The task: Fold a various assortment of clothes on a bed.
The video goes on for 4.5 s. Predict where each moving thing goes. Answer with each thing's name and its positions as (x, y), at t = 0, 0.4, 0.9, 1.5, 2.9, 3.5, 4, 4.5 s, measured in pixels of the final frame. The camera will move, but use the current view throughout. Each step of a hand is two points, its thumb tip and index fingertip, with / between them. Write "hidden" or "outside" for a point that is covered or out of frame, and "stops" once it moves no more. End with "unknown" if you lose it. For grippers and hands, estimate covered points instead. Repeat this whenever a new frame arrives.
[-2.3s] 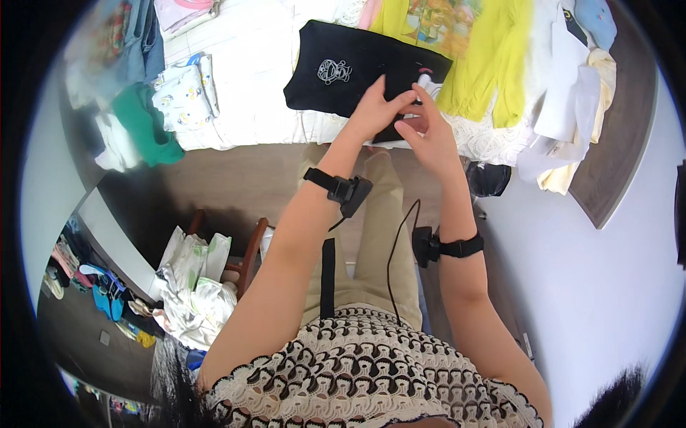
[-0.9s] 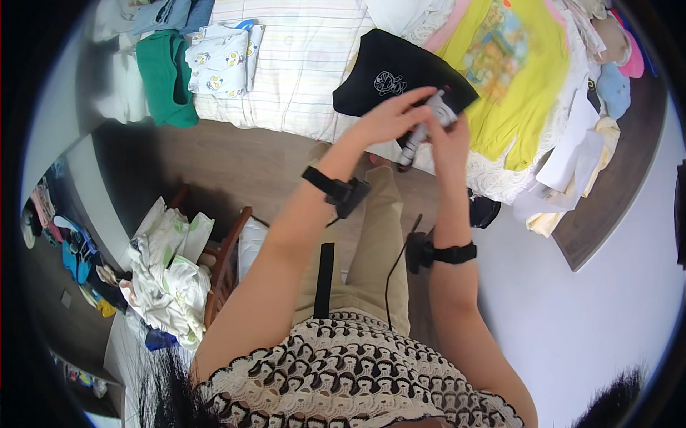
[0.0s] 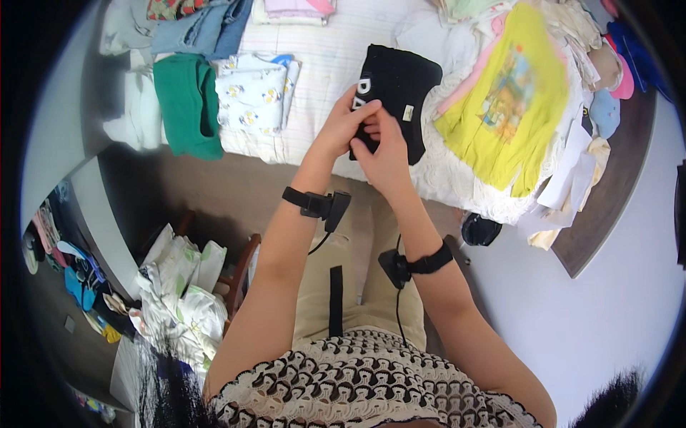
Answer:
black printed shirt: (398, 102) (354, 82) (349, 109) hidden hidden hidden hidden hidden
yellow long-sleeved shirt: (509, 102) (509, 102) (509, 102) (509, 102) (509, 102) (492, 95) (473, 89) (453, 84)
pink printed shirt: (472, 77) (472, 77) (472, 77) (472, 77) (472, 77) (472, 77) (534, 99) (548, 109)
left hand: (377, 105)/(377, 93) (338, 79)/(339, 73) (335, 90)/(339, 95) (396, 41)/(394, 53) (392, 41)/(386, 49) (375, 28)/(369, 33) (452, 103)/(445, 95) (431, 148)/(419, 115)
right hand: (356, 141)/(374, 106) (393, 96)/(402, 91) (366, 133)/(376, 103) unknown

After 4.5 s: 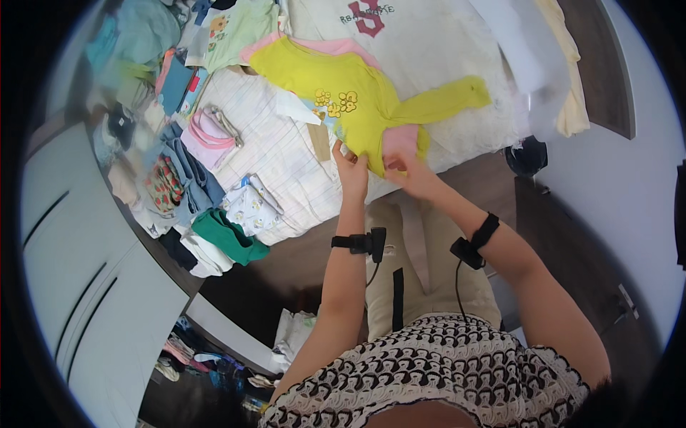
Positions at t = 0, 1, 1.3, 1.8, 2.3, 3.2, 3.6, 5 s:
yellow long-sleeved shirt: (343, 94) (306, 136) (301, 136) (292, 158) (307, 143) (288, 189) (332, 208) (386, 130)
pink printed shirt: (359, 56) (261, 163) (261, 163) (261, 163) (323, 57) (438, 42) stops
left hand: (365, 155)/(341, 139) (298, 183)/(305, 168) (301, 190)/(304, 176) (286, 203)/(294, 185) (284, 217)/(288, 203) (236, 276)/(236, 249) (236, 281)/(233, 254) (355, 190)/(363, 188)
right hand: (386, 181)/(388, 173) (380, 40)/(377, 43) (365, 42)/(384, 25) outside outside (366, 54)/(356, 60) (595, 113)/(557, 65) (451, 140)/(456, 139)

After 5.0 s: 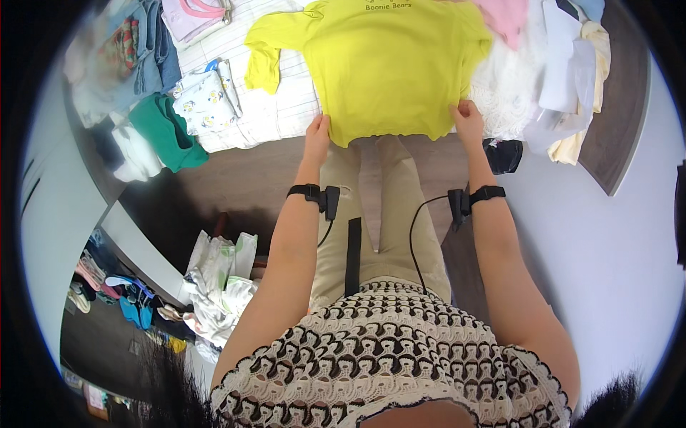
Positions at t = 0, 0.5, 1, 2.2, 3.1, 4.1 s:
yellow long-sleeved shirt: (388, 66) (386, 72) (388, 70) (391, 75) (356, 276) (346, 58)
left hand: (326, 116)/(335, 117) (327, 137)/(336, 133) (325, 133)/(330, 131) (317, 143)/(324, 145) (201, 329)/(199, 283) (428, 146)/(424, 142)
right hand: (453, 106)/(456, 107) (446, 133)/(444, 133) (464, 135)/(463, 131) (461, 139)/(460, 139) unknown

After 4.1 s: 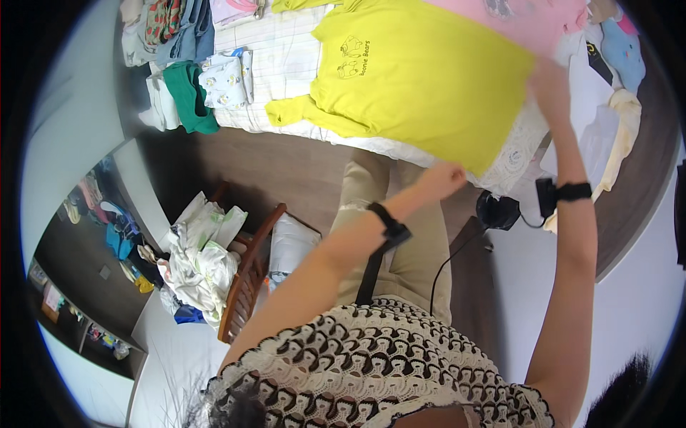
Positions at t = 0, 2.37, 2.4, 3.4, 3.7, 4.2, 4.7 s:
yellow long-sleeved shirt: (423, 80) (436, 100) (438, 99) (436, 76) (433, 88) (427, 89) (425, 82)
left hand: (464, 181)/(460, 177) (304, 190)/(307, 177) (304, 193)/(307, 181) (339, 91)/(344, 87) (327, 90)/(333, 91) (334, 104)/(335, 105) (344, 102)/(340, 104)
right hand: (536, 74)/(535, 60) (505, 191)/(505, 187) (506, 191)/(506, 186) (523, 141)/(520, 133) (523, 155)/(518, 146) (499, 178)/(501, 174) (446, 3)/(449, 9)

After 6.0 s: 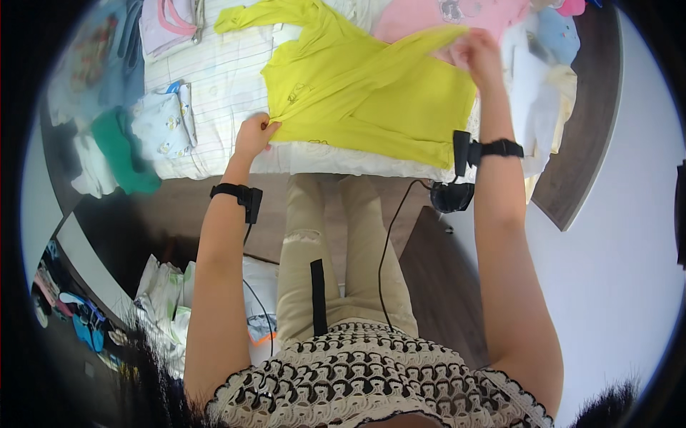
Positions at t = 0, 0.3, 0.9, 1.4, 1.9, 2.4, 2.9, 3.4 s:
yellow long-sleeved shirt: (370, 102) (366, 98) (375, 98) (383, 97) (381, 93) (374, 93) stops
left hand: (279, 123)/(266, 132) (282, 120)/(270, 131) (275, 117)/(264, 112) (326, 110)/(324, 90) (318, 91)/(316, 88) (315, 89)/(311, 88) (302, 86)/(299, 87) (312, 90)/(307, 84)
right hand: (464, 37)/(466, 30) (470, 48)/(472, 42) (471, 57)/(478, 58) (442, 34)/(445, 32) (443, 35)/(447, 34) (439, 39)/(443, 39) (463, 28)/(456, 25) (445, 31)/(436, 32)

